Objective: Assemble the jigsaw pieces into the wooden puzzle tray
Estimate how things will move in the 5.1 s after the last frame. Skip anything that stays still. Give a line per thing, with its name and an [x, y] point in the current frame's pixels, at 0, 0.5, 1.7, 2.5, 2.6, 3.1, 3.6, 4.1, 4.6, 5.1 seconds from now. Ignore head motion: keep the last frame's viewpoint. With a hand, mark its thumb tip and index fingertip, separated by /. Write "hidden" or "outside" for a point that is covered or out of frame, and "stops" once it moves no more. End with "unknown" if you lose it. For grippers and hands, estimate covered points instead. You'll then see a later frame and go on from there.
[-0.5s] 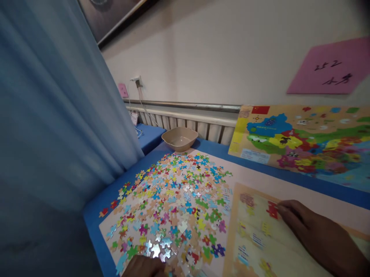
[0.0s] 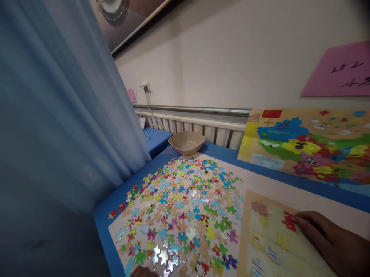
yellow jigsaw piece: hidden hidden [215, 236] outside stops

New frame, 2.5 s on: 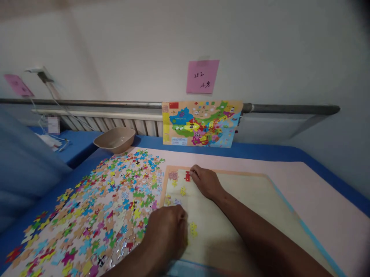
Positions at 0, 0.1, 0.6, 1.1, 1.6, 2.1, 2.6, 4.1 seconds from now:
left hand: [177, 220]/[180, 224] [152, 214]/[156, 219] [55, 217]/[63, 218] [73, 213]/[79, 213] [72, 214]/[78, 212] [71, 217]/[78, 211] [71, 218]/[72, 212] [116, 227]/[122, 230]

